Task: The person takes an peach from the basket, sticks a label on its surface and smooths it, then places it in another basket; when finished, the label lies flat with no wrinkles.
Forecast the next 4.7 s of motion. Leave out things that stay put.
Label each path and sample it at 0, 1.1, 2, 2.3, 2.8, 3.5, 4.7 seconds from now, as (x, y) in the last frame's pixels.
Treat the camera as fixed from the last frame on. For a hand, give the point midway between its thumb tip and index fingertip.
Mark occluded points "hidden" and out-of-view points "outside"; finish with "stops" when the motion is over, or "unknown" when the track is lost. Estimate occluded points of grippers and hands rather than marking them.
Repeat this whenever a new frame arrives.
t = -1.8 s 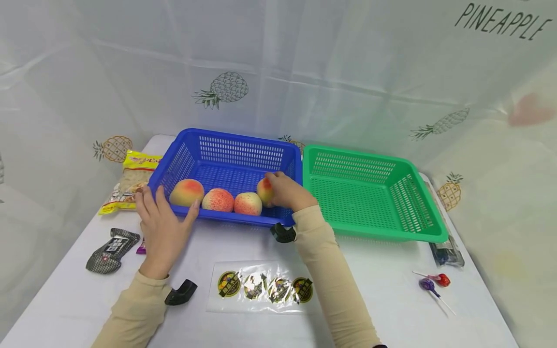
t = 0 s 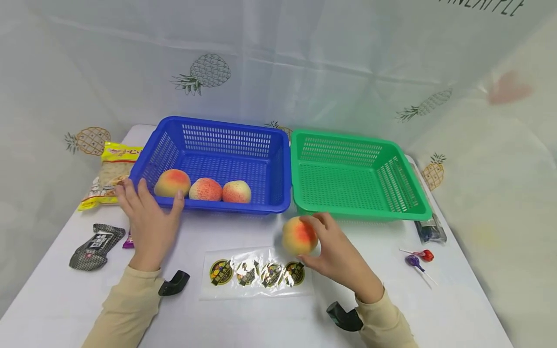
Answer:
yellow peach with red blush: (299, 236) (288, 229) stops
glossy sticker backing sheet: (258, 273) (258, 273) (259, 297) (258, 290) (265, 289) (254, 296) (270, 307)
round black and yellow label: (294, 274) (294, 274) (293, 291) (294, 260) (286, 251) (281, 258) (318, 246)
round black and yellow label: (271, 275) (271, 275) (269, 297) (274, 278) (277, 277) (272, 281) (282, 309)
left hand: (155, 188) (209, 223) (267, 288) (272, 269) (273, 265) (271, 270) (290, 284)
right hand: (301, 241) (292, 232) (302, 260) (312, 253) (291, 270) (290, 274) (334, 251)

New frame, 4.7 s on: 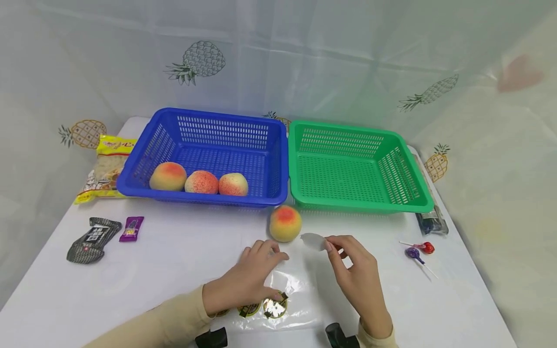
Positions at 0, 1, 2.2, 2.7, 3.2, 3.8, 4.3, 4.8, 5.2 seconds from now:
yellow peach with red blush: (285, 223) (283, 232) (277, 253) (271, 256) (268, 242) (280, 249) (273, 251) (276, 248) (273, 230)
round black and yellow label: (313, 241) (323, 232) (294, 245) (283, 245) (278, 233) (291, 253) (283, 254) (285, 248) (289, 227)
left hand: (285, 278) (285, 233) (280, 247) (273, 247) (265, 238) (278, 249) (281, 252) (278, 250) (282, 229)
right hand: (330, 247) (336, 237) (284, 261) (275, 266) (282, 262) (288, 241) (292, 243) (303, 234) (417, 187)

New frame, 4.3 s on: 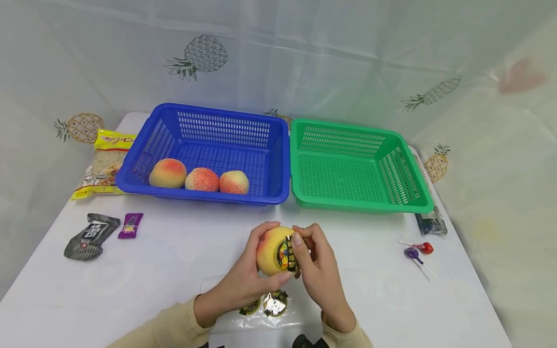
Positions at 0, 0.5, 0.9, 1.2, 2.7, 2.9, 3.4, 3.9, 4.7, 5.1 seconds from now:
yellow peach with red blush: (278, 251) (281, 248) (278, 230) (301, 192) (326, 189) (326, 188) (318, 188) stops
round black and yellow label: (288, 254) (289, 248) (293, 227) (314, 192) hidden hidden hidden hidden hidden hidden
left hand: (285, 252) (282, 249) (287, 228) (309, 193) (331, 186) (333, 185) (216, 162) (162, 175) (156, 177) unknown
right hand: (296, 242) (307, 233) (420, 188) (427, 182) (426, 182) (426, 182) (424, 184) (417, 173) (227, 180) (226, 184)

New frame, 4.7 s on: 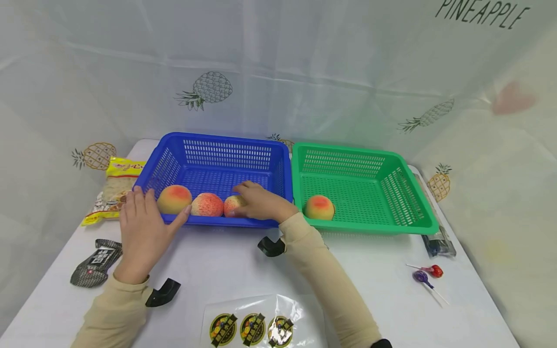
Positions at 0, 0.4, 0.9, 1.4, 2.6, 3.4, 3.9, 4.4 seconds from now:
pale peach with red speckles: (236, 207) (236, 207) (241, 203) (255, 201) (284, 262) stops
glossy sticker backing sheet: (265, 326) (265, 326) (265, 326) (265, 326) (265, 326) (268, 325) (266, 320) (275, 282)
round black and yellow label: (280, 332) (280, 332) (280, 332) (280, 332) (280, 332) (280, 332) (285, 315) (287, 261)
right hand: (231, 202) (230, 205) (229, 198) (251, 192) (282, 260) (290, 255) (313, 255) (288, 280)

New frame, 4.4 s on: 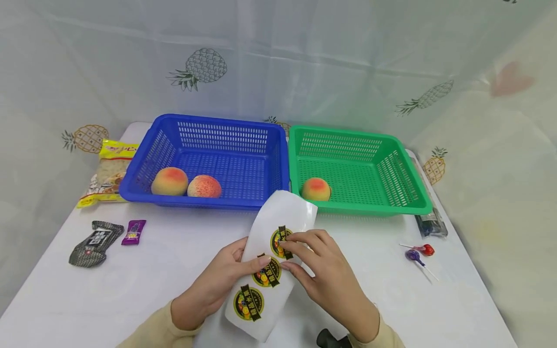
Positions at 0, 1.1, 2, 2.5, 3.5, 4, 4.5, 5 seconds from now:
glossy sticker backing sheet: (272, 263) (262, 274) (270, 308) stops
round black and yellow label: (283, 243) (286, 249) (316, 238) (313, 232) (292, 228) (288, 235) (287, 236) (290, 231)
left hand: (269, 254) (266, 261) (269, 292) (291, 245) (283, 232) (280, 232) (282, 227) (281, 225)
right hand: (284, 260) (298, 255) (328, 238) (326, 231) (301, 236) (287, 246) (280, 250) (283, 252)

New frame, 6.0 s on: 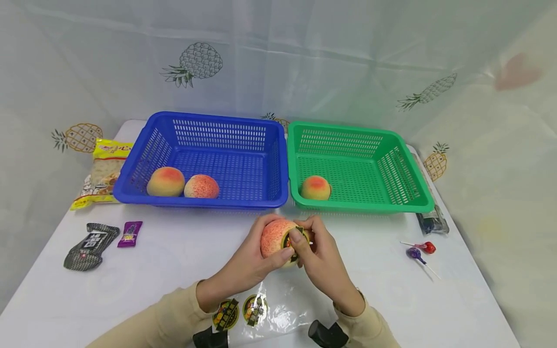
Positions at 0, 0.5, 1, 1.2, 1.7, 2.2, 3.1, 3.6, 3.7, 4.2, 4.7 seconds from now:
pale peach with red speckles: (282, 243) (285, 245) (298, 192) (317, 155) (319, 159) (318, 165) (311, 166) stops
round black and yellow label: (297, 243) (292, 242) (313, 194) (327, 156) (327, 159) (325, 165) hidden hidden hidden hidden hidden
left hand: (289, 236) (289, 236) (310, 190) (323, 153) (326, 156) (324, 167) (176, 169) (150, 187) stops
right hand: (293, 233) (310, 229) (427, 186) stops

